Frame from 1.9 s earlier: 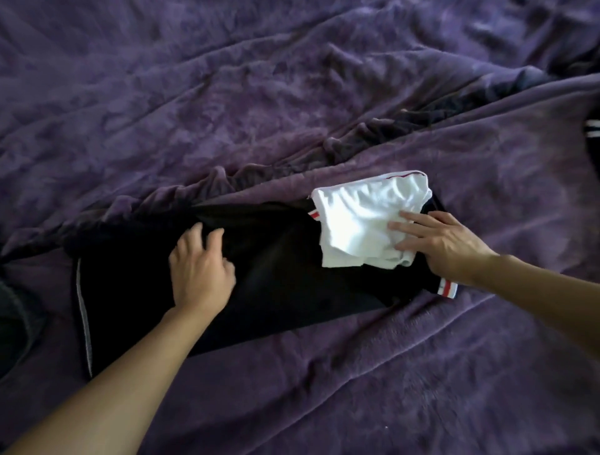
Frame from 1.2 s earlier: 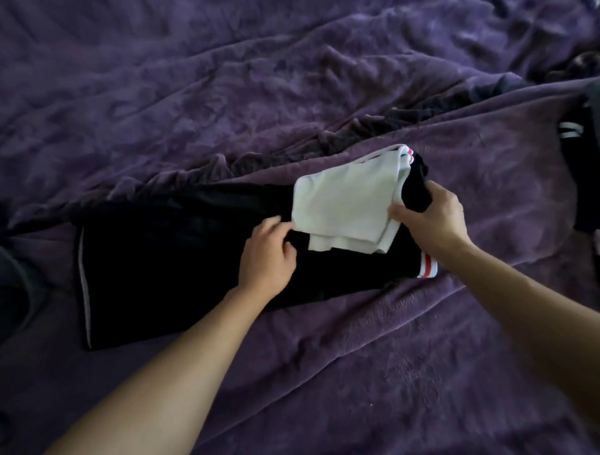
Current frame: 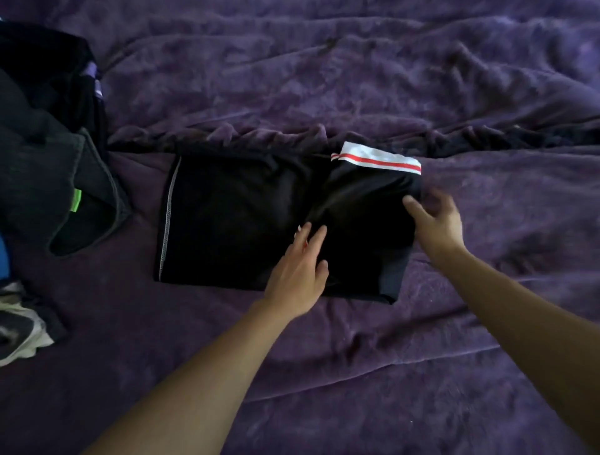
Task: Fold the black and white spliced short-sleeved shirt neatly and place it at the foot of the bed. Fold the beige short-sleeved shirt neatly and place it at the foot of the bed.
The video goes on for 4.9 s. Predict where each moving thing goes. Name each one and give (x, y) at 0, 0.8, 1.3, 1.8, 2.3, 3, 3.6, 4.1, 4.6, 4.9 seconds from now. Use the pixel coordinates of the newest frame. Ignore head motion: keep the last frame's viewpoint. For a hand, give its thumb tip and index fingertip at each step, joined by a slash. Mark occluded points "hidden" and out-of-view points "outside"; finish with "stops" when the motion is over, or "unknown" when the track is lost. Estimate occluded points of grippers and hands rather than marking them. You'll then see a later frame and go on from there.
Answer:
black and white shirt with red-striped trim: (291, 223) (205, 217) (209, 222) (219, 217) (304, 295) outside outside outside outside outside
left hand: (325, 258)/(323, 224) (112, 310)/(124, 296) (205, 204)/(202, 172) (218, 195)/(212, 165) (274, 251)/(285, 219) outside outside outside outside unknown
right hand: (406, 198)/(422, 194) (152, 220)/(181, 188) (247, 205)/(248, 169) (246, 209)/(267, 177) (340, 273)/(345, 240) outside outside outside outside unknown

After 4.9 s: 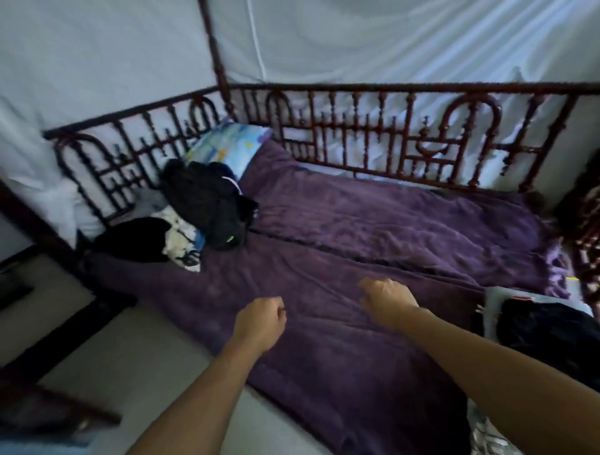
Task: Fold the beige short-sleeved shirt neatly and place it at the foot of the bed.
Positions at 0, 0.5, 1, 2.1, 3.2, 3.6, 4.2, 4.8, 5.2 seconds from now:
beige shirt with dark trim: (181, 246) (181, 246) (181, 246) (173, 244) (144, 166) (136, 164) (127, 165) (148, 171) (133, 161)
left hand: (284, 308)/(283, 308) (75, 314)/(78, 316) (77, 273)/(78, 279) (170, 250)/(182, 246) (125, 145)/(120, 142) (110, 114)/(106, 117) (137, 147)/(148, 142) (130, 117)/(132, 102) (133, 107)/(132, 100)
right hand: (361, 297)/(358, 285) (173, 274)/(176, 265) (166, 251)/(168, 247) (180, 263)/(189, 258) (184, 139)/(177, 139) (144, 123)/(158, 123) (132, 116)/(130, 116) (189, 138)/(185, 144) (173, 115)/(167, 123)

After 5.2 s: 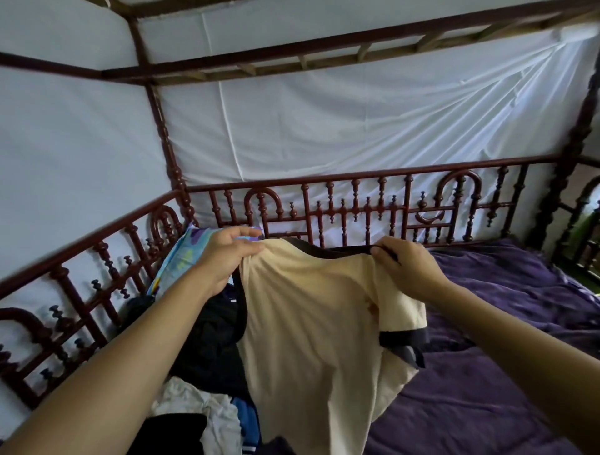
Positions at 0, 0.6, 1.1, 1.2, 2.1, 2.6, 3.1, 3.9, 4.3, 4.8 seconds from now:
beige shirt with dark trim: (319, 342) (297, 320) (433, 402) (463, 415) (521, 448) outside (489, 441) (501, 436) outside outside
left hand: (264, 247)/(261, 237) (270, 223)/(274, 218) (439, 289)/(443, 293) (474, 306)/(478, 311) (458, 413)/(450, 408) (385, 391)/(380, 396) (385, 367)/(377, 367) outside outside outside
right hand: (371, 249)/(379, 263) (341, 299)/(349, 301) (553, 414)/(572, 421) (592, 433)/outside (565, 423)/(557, 420) (498, 393)/(510, 402) (494, 370)/(494, 364) outside outside outside

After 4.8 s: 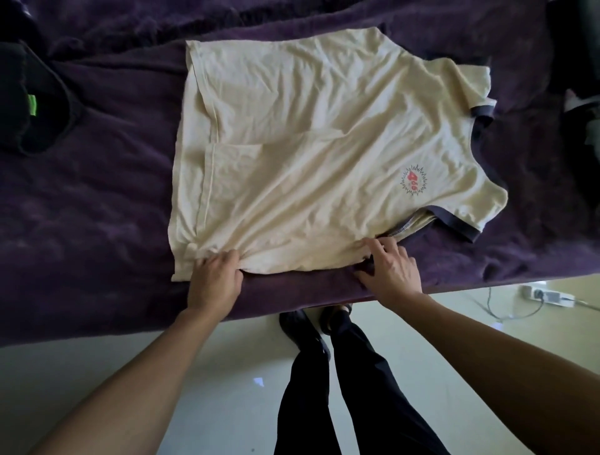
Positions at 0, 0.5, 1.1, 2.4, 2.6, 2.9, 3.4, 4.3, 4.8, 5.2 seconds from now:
beige shirt with dark trim: (323, 155) (329, 175) (330, 114) (313, 119) (323, 109) (292, 101) (292, 115) (234, 98) (247, 110) (248, 116)
left hand: (229, 272)/(232, 262) (200, 301)/(211, 297) (161, 84)/(159, 94) (334, 154)/(343, 139) (322, 152)/(330, 144) (306, 146)/(309, 145) (329, 136)/(333, 117) (159, 153)/(165, 146) (207, 73)/(202, 62) (216, 65)/(210, 52)
right hand: (362, 273)/(365, 246) (406, 284)/(415, 288) (409, 51)/(411, 58) (471, 105)/(491, 104) (487, 70)/(490, 79) (348, 87)/(355, 71) (385, 98)/(398, 98) (209, 101)/(202, 92) (287, 86)/(300, 72) (268, 72)/(272, 56)

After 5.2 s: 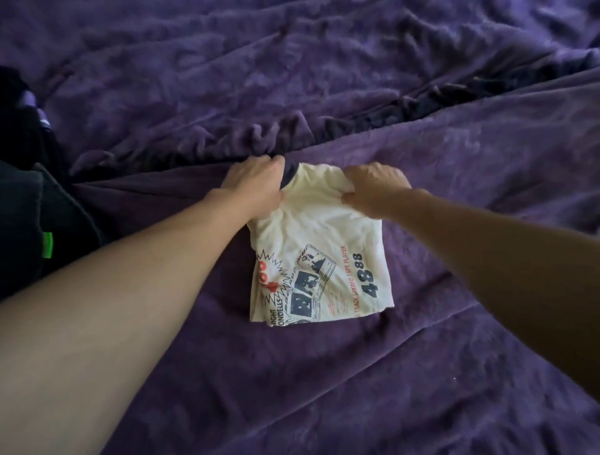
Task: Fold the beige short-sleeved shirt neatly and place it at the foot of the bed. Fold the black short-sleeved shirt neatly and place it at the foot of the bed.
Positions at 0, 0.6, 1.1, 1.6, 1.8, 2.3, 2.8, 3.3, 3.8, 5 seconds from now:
beige shirt with dark trim: (321, 246) outside hidden outside outside outside outside hidden hidden hidden
left hand: (283, 187)/(275, 170) (534, 329)/(559, 305) unknown
right hand: (345, 192)/(347, 171) outside unknown

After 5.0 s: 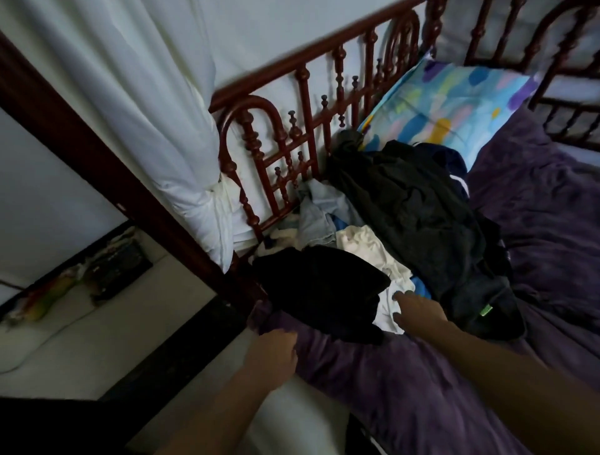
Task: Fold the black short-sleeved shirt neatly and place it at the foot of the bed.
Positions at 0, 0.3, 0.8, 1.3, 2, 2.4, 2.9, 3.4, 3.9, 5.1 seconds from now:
plain black short-sleeved shirt: (323, 291) (320, 287) (344, 252) (367, 156) (440, 117) (460, 152) (399, 81) (366, 98) (411, 152) outside
left hand: (295, 342)/(293, 338) (273, 307)/(271, 310) (312, 251)/(309, 233) (329, 116)/(321, 119) (393, 130)/(408, 85) (468, 14)/(474, 27) outside (329, 16)/(326, 15) (402, 29)/(416, 18) outside
right hand: (393, 312)/(394, 296) (341, 274)/(355, 248) (346, 204)/(347, 206) (481, 147)/(475, 143) (544, 22)/(513, 28) outside (470, 156)/(508, 105) outside/(467, 1) (480, 183)/(488, 169) outside

